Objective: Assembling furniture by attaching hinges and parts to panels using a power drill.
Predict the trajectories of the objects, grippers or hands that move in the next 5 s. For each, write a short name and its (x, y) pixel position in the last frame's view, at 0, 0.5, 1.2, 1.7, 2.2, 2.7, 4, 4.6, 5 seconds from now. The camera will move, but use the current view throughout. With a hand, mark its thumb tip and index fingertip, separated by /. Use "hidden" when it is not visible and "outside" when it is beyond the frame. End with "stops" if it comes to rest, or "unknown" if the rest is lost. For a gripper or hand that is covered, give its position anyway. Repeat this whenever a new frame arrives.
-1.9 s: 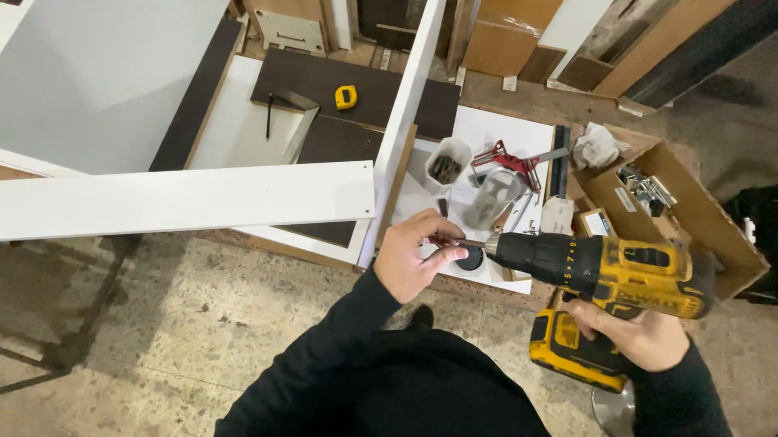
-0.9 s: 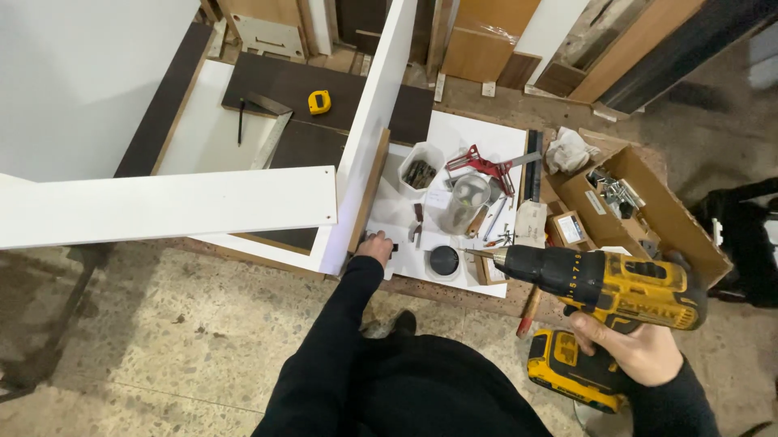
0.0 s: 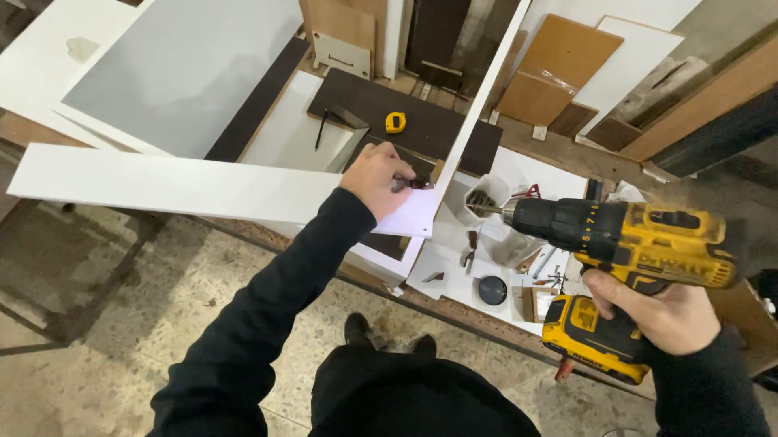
yellow and black cordless drill: (632, 245) (575, 215) (531, 182) (516, 175) (511, 174) (509, 171) (500, 162) (494, 152) (484, 151)
small metal screw: (472, 205) (436, 191) (418, 184) hidden hidden hidden hidden hidden hidden
left hand: (403, 188)/(407, 178) (414, 208)/(415, 188) (412, 199)/(411, 187) (410, 201)/(410, 189) (412, 202)/(411, 187) (412, 202)/(414, 188) stops
right hand: (594, 277)/(602, 262) (543, 251)/(555, 233) (507, 224)/(514, 183) (487, 215)/(496, 184) (485, 215)/(494, 189) (483, 213)/(494, 188) (481, 212)/(506, 179) (474, 202)/(496, 169) (472, 200)/(487, 171)

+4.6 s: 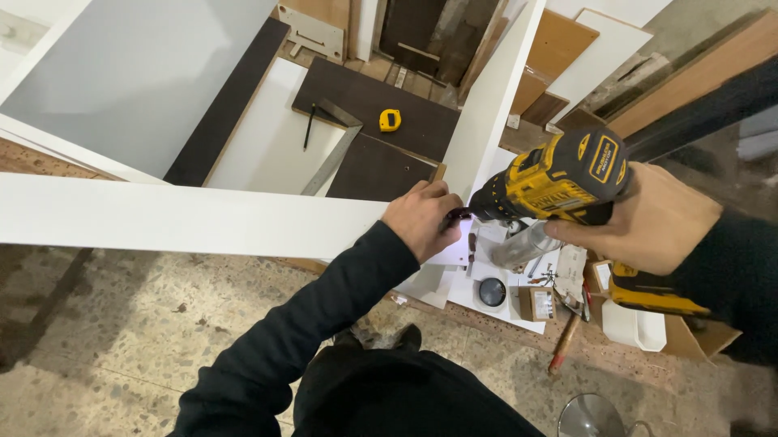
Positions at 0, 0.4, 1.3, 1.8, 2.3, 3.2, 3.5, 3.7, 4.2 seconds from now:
yellow and black cordless drill: (562, 182) (552, 180) (548, 173) (536, 169) (535, 170) (528, 169) (528, 170) (532, 166) (535, 167)
left hand: (453, 227)/(455, 213) (452, 229)/(453, 213) (451, 230)/(451, 215) (449, 230)/(452, 216) (450, 231)/(451, 213) (485, 225)/(497, 179) (470, 223)/(503, 191) (467, 225)/(497, 182) (456, 234)/(450, 217)
right hand: (544, 236)/(558, 197) (542, 234)/(550, 199) (549, 232)/(549, 183) (539, 228)/(534, 182) (538, 229)/(529, 185) (531, 228)/(520, 183) (537, 227)/(524, 181) stops

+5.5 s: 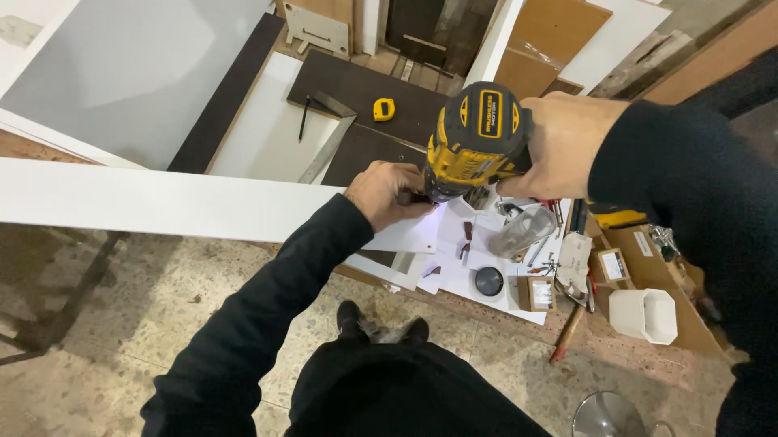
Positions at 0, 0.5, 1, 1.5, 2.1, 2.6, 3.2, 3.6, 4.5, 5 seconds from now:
yellow and black cordless drill: (478, 143) (473, 142) (469, 143) (473, 139) (465, 141) (468, 140) (469, 140) (473, 146) (561, 97) (578, 209)
right hand: (504, 194)/(501, 152) (497, 197)/(488, 149) (494, 196)/(491, 145) (492, 194)/(494, 152) (490, 193)/(488, 147) (491, 191)/(486, 140) (492, 191)/(485, 141) (496, 196)/(484, 142) (593, 153)/(555, 131) (551, 245)/(552, 223)

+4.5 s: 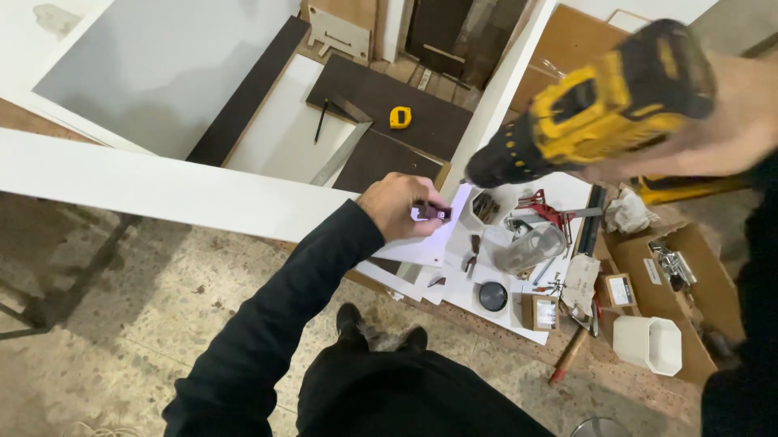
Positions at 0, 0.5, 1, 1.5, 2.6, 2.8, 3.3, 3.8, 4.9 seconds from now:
yellow and black cordless drill: (596, 115) (603, 228) (597, 272) (598, 301) (612, 335) (639, 363) (694, 405) (676, 408) (701, 433)
dark brown corner bracket: (434, 212) (439, 212) (442, 211) (442, 211) (470, 216) stops
left hand: (438, 226)/(444, 213) (439, 226)/(448, 211) (445, 224)/(448, 209) (450, 223)/(457, 211) (460, 224)/(471, 196) (464, 294)/(473, 283) (463, 319)/(459, 309) (632, 367)/(635, 353) outside/(745, 436)
right hand: (624, 173)/(586, 148) (572, 262)/(574, 240) (563, 292)/(555, 271) (566, 319)/(555, 300) (583, 353)/(574, 336) (604, 374)/(596, 352) (656, 409)/(644, 383) (637, 413)/(627, 393) (640, 431)/(608, 403)

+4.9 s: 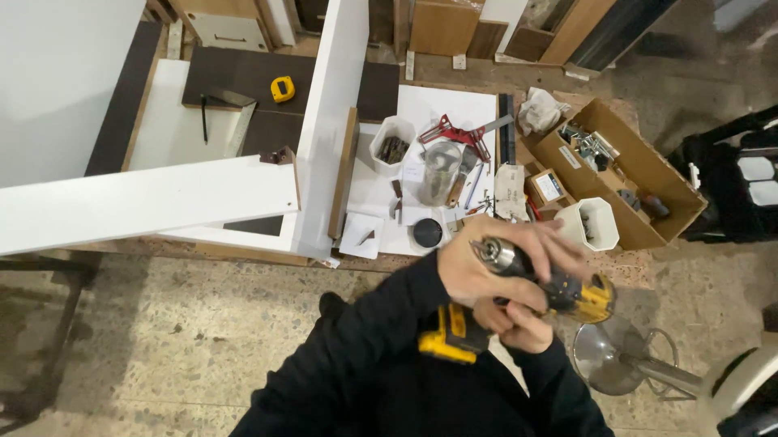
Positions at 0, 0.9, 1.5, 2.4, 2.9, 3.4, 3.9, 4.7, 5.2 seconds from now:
yellow and black cordless drill: (545, 289) (633, 369) (601, 328) (553, 284) (506, 267) (472, 290) (482, 293) (461, 282) (424, 264)
dark brown corner bracket: (367, 237) (367, 237) (382, 236) (313, 237) (256, 179) (240, 171) stops
left hand: (539, 299)/(537, 271) (437, 233)/(439, 232) (391, 235)/(388, 232) (314, 244)/(304, 241) (247, 200)/(244, 188) (222, 230)/(217, 219) (220, 230)/(216, 211) (238, 238)/(230, 220) (230, 230)/(230, 222)
right hand: (522, 311)/(496, 297) (591, 370)/(584, 350) (564, 333)/(556, 316) (526, 303)/(522, 284) (471, 282)/(471, 274) (440, 311)/(443, 283) (459, 370)/(446, 350) (467, 285)/(433, 274) (389, 289)/(399, 255)

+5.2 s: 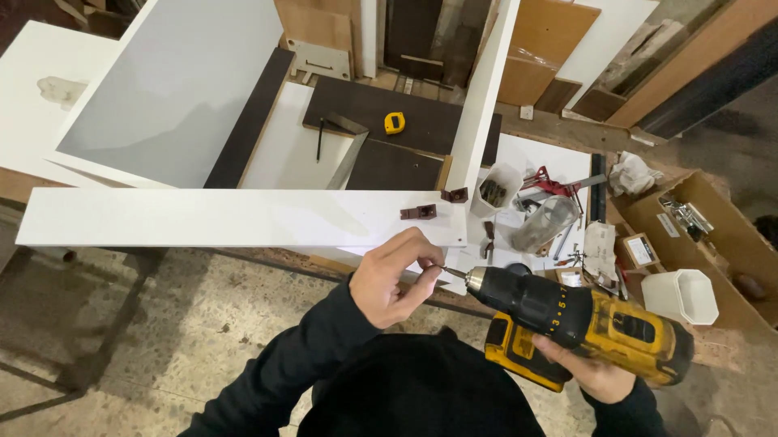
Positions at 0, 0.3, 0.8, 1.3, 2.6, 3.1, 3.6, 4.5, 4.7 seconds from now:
yellow and black cordless drill: (583, 324) (588, 316) (592, 312) (633, 328) hidden hidden hidden (617, 351) (619, 339)
dark brown corner bracket: (418, 212) (418, 212) (418, 212) (418, 212) (418, 212) (418, 212) (418, 212) (429, 205) (439, 222)
left hand: (435, 273)/(436, 266) (438, 269)/(443, 258) (403, 215)/(406, 213) (350, 240)/(350, 231) (406, 189)/(413, 183) (423, 202)/(425, 203) (399, 133)/(398, 130) (420, 223)/(420, 216) (424, 240)/(432, 227)
right hand: (538, 343)/(553, 311) (548, 334)/(547, 328) (551, 324)/(549, 330) (589, 339)/(583, 331) unknown

